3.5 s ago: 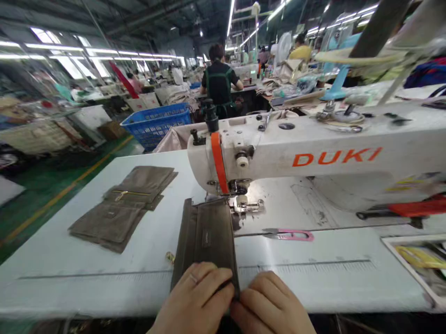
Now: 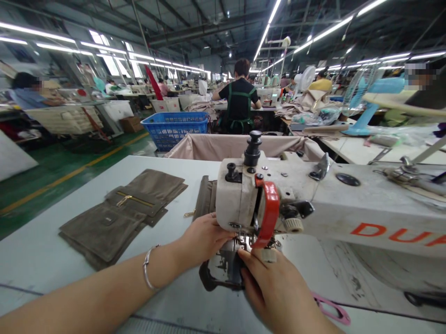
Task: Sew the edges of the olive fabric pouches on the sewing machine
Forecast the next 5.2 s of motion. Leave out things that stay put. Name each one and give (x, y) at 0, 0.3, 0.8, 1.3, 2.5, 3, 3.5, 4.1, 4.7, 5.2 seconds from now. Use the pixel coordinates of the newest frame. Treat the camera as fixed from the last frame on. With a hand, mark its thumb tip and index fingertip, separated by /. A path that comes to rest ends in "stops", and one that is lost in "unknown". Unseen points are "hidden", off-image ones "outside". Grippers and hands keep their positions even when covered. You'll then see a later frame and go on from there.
olive fabric pouch: (213, 209) (213, 209) (193, 279) (194, 273) (200, 243) (200, 242) (199, 240) (198, 240) (200, 238) (200, 232)
left hand: (232, 234)/(236, 238) (231, 234)/(235, 236) (235, 326)/(238, 281) (242, 305)/(250, 289) (229, 268)/(239, 267) (230, 264)/(239, 263) (233, 265)/(240, 270) (232, 266)/(236, 262) (238, 268)/(243, 264) (235, 256)/(243, 259)
right hand: (250, 269)/(238, 255) (251, 269)/(238, 254) (259, 287)/(245, 287) (261, 282)/(239, 269) (255, 275)/(246, 271) (252, 272)/(240, 260) (253, 274)/(242, 270) (259, 272)/(241, 259) (259, 274)/(246, 269) (250, 268)/(240, 266)

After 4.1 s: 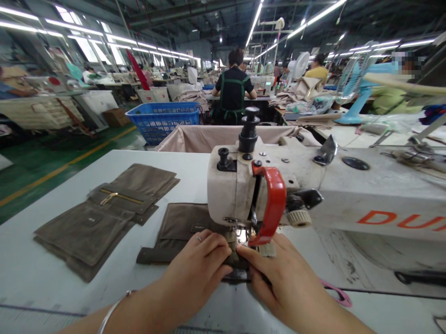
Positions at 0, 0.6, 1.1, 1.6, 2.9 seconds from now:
olive fabric pouch: (192, 237) (193, 235) (193, 229) (194, 224) (194, 218)
left hand: (229, 261)/(233, 257) (235, 264)/(240, 259) (232, 251)/(240, 253) (229, 244)/(236, 249) (230, 233)/(234, 239)
right hand: (256, 266)/(238, 254) (256, 268)/(243, 263) (248, 262)/(237, 260) (248, 252)/(237, 248) (248, 247)/(236, 242)

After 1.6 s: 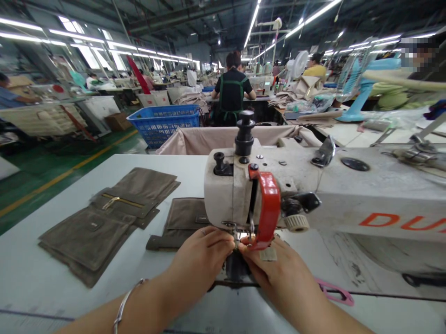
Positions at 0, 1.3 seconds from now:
left hand: (231, 247)/(237, 252) (231, 236)/(236, 242)

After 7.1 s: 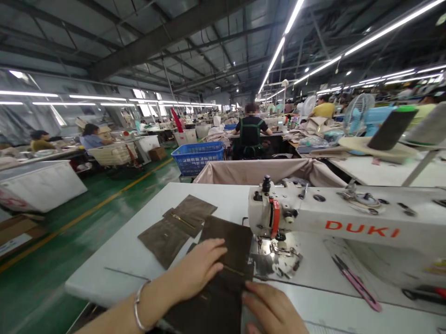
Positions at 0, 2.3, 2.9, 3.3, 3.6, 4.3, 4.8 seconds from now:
olive fabric pouch: (216, 276) (234, 246) (237, 243) (238, 242) stops
left hand: (218, 262)/(227, 250) (254, 230)/(257, 230) (255, 254)/(266, 249) (254, 255)/(267, 251) (255, 254)/(266, 250) (265, 294)/(266, 263) (254, 262)/(267, 255)
right hand: (257, 318)/(250, 301) (264, 255)/(258, 259) (268, 269)/(258, 264) (269, 268)/(259, 264) (270, 267)/(258, 263) (309, 275)/(281, 265) (270, 284)/(268, 282)

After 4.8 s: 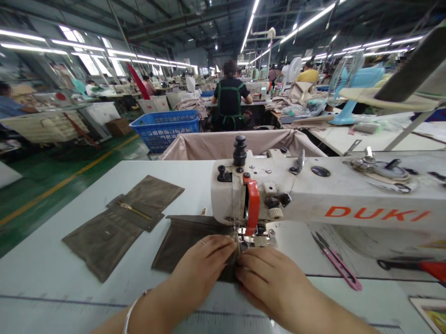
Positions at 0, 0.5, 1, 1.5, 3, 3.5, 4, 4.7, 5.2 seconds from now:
olive fabric pouch: (195, 246) (196, 238) (198, 234) (197, 234) (196, 208) (201, 238) (207, 282) (209, 280) (215, 286)
left hand: (223, 260)/(240, 248) (229, 261)/(243, 250) (229, 267)/(239, 264) (231, 268)/(239, 266) (230, 230)/(235, 230) unknown
right hand: (242, 288)/(239, 285) (237, 282)/(233, 282) (253, 277)/(241, 276) (253, 277)/(237, 274) (248, 262)/(234, 250) (249, 262)/(237, 258) (251, 269)/(233, 258) (248, 265)/(239, 261) (240, 278)/(244, 278)

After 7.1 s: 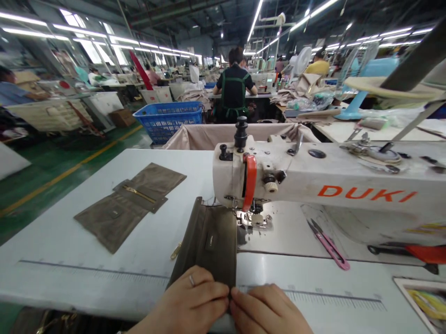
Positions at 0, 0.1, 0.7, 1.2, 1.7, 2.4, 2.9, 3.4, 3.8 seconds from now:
olive fabric pouch: (207, 250) (208, 246) (208, 221) (210, 202) (209, 188) (208, 189) (203, 194) (196, 205) (195, 251)
left hand: (222, 306)/(230, 310) (223, 299)/(230, 304) (226, 260)/(234, 263) (227, 235)/(234, 239) (229, 215)/(233, 220) (229, 214)/(233, 216) (226, 220)/(230, 220) (214, 235)/(224, 223) (224, 279)/(232, 252)
right hand: (248, 300)/(235, 304) (243, 299)/(232, 299) (244, 275)/(230, 266) (244, 248)/(230, 242) (247, 239)/(233, 232) (247, 237)/(234, 234) (248, 239)/(235, 236) (248, 242)/(235, 241) (254, 252)/(239, 252)

